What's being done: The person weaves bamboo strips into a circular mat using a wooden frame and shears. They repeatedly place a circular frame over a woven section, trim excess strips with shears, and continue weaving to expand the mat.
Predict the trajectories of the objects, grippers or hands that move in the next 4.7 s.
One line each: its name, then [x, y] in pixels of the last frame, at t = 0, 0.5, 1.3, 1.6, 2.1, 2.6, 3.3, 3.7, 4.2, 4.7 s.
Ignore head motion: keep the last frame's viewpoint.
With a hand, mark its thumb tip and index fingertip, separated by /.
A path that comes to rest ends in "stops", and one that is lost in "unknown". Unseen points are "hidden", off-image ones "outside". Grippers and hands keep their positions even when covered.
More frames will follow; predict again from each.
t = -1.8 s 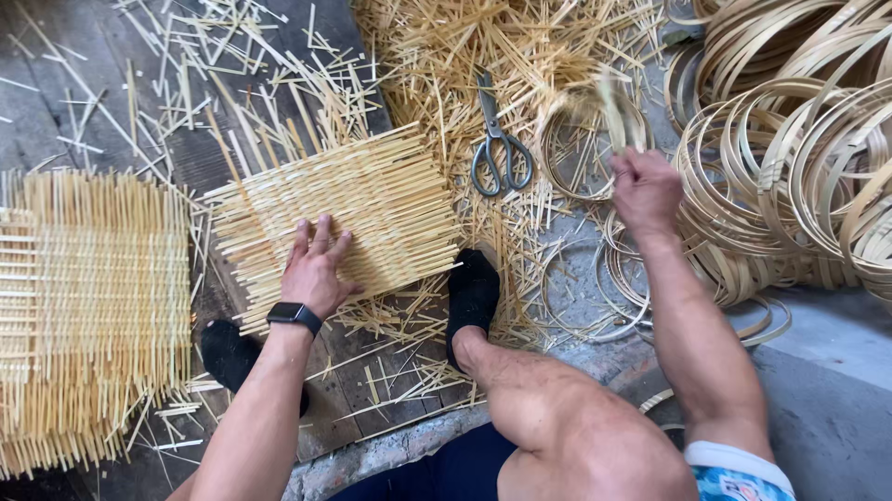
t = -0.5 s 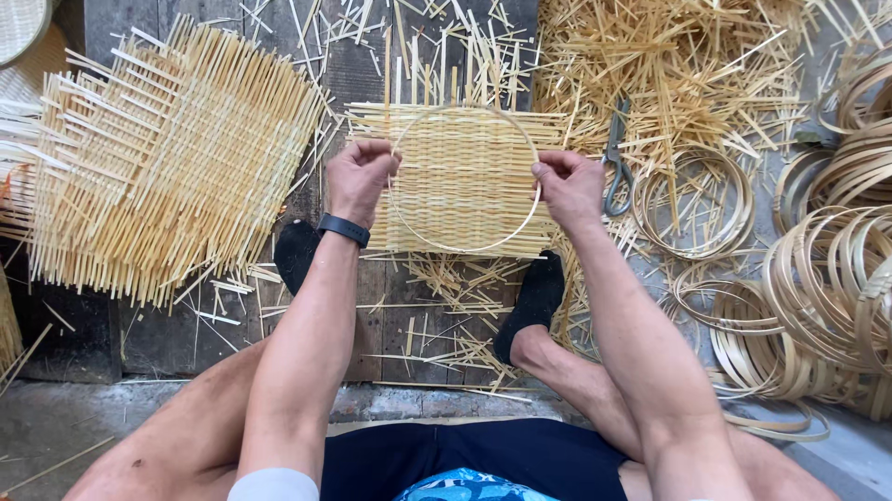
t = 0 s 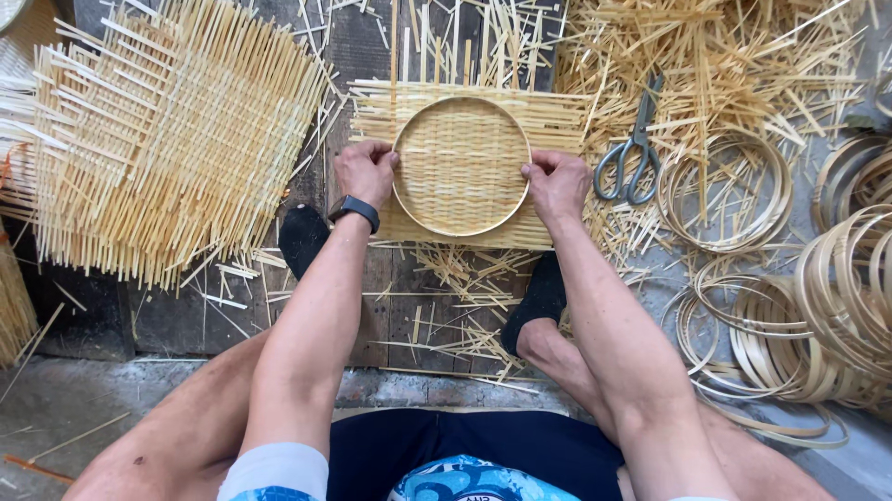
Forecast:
left hand: [390, 155]/[388, 148] [392, 169]/[388, 150] [392, 138]/[389, 142] [399, 134]/[390, 136] [466, 92]/[467, 90] [466, 86]/[460, 89] [462, 85]/[456, 90] [442, 99]/[431, 79] [409, 120]/[409, 128] [467, 141]/[460, 100]
right hand: [528, 167]/[531, 153] [526, 153]/[532, 151] [530, 154]/[536, 153] [508, 157]/[519, 136] [441, 219]/[440, 175] [480, 88]/[482, 91] [503, 85]/[504, 131] [438, 98]/[452, 111] [416, 95]/[455, 121] [699, 164]/[707, 167]

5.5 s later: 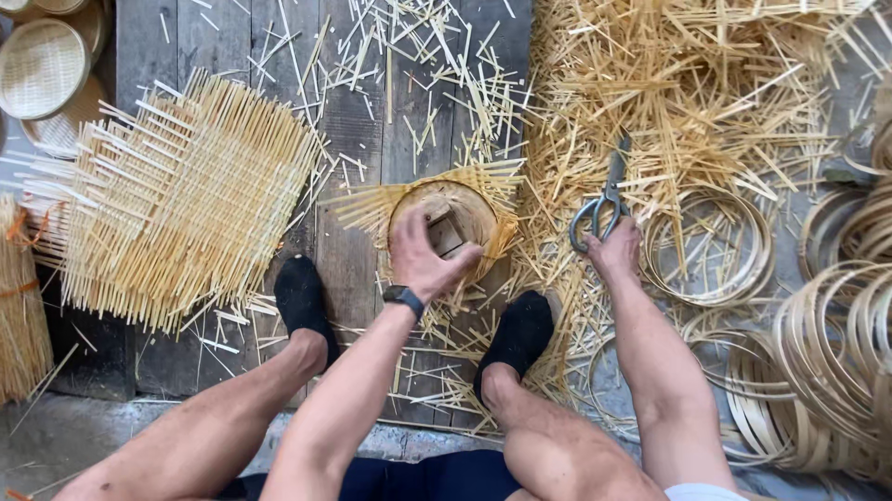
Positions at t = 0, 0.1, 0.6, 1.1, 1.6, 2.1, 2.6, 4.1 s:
woven bamboo mat: [443, 230] [443, 224] [447, 231] [447, 220] [455, 227] [459, 232] [455, 244] [459, 236]
grey metal shears: [609, 196] [608, 196] [605, 243] [505, 245] [531, 240] [530, 224] [536, 224] [550, 224]
round wooden mold with handle: [445, 230] [444, 225] [450, 231] [449, 220] [453, 224] [460, 229] [458, 243] [461, 235]
left hand: [476, 255]/[422, 202] [479, 255]/[433, 190] [473, 260]/[455, 196] [459, 248]/[427, 203] [493, 238]/[444, 200] [490, 251]/[450, 204] [482, 266]/[468, 210] [489, 261]/[430, 200]
right hand: [589, 239]/[620, 223] [590, 240]/[617, 225] [583, 250]/[589, 268] [486, 260]/[494, 273] [540, 266]/[570, 248] [548, 242]/[577, 239] [556, 234]/[569, 228] [545, 240]/[573, 229]

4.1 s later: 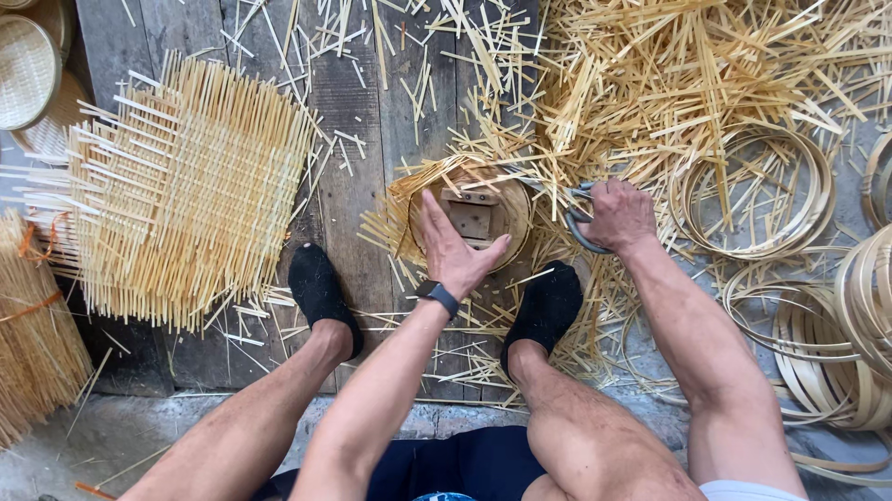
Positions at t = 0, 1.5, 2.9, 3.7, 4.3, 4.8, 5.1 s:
woven bamboo mat: [468, 220] [472, 214] [468, 217] [488, 229] [485, 225] [477, 216] [467, 212]
thin bamboo hoop: [470, 220] [472, 214] [468, 217] [488, 229] [485, 225] [477, 216] [467, 212]
grey metal shears: [569, 196] [552, 193] [551, 190] [618, 168] stops
round wooden mold with handle: [471, 218] [474, 214] [468, 216] [487, 230] [484, 226] [477, 215] [467, 212]
left hand: [503, 244]/[434, 184] [495, 248]/[440, 176] [487, 263]/[489, 187] [487, 171]/[479, 166] [430, 205]/[423, 203] [424, 230]/[431, 228] [441, 253]/[447, 254]
right hand: [564, 213]/[594, 199] [576, 213]/[597, 183] [577, 192]/[595, 190] [534, 214]/[537, 208] [538, 234]/[548, 232] [532, 243]/[527, 241] [508, 246]/[506, 249]

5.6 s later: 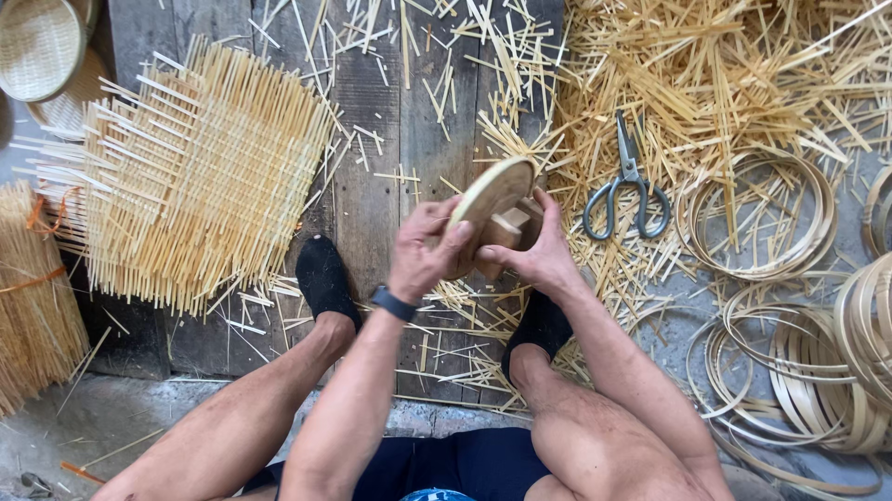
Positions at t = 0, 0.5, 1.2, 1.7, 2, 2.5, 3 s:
woven bamboo mat: [484, 213] [499, 205] [439, 186] hidden hidden hidden hidden
thin bamboo hoop: [486, 214] [501, 206] [439, 186] hidden hidden hidden hidden
round wooden mold with handle: [500, 221] [511, 216] [590, 245] [551, 248] [482, 212] [479, 197] [475, 196]
woven bamboo mat: [209, 175] [209, 175] [209, 175] [209, 175] [209, 175] [205, 166] [186, 148]
left hand: [464, 229]/[459, 201] [478, 191]/[482, 175] [398, 216]/[406, 221] [512, 193]/[513, 215] [434, 191]/[435, 180] [305, 212]/[271, 183] [244, 167]/[234, 145]
right hand: [490, 256]/[547, 195] [496, 234]/[545, 195] [613, 268]/[623, 222] [586, 267]/[568, 228] [533, 215]/[514, 209] [531, 236]/[520, 242] [538, 241]/[528, 243]

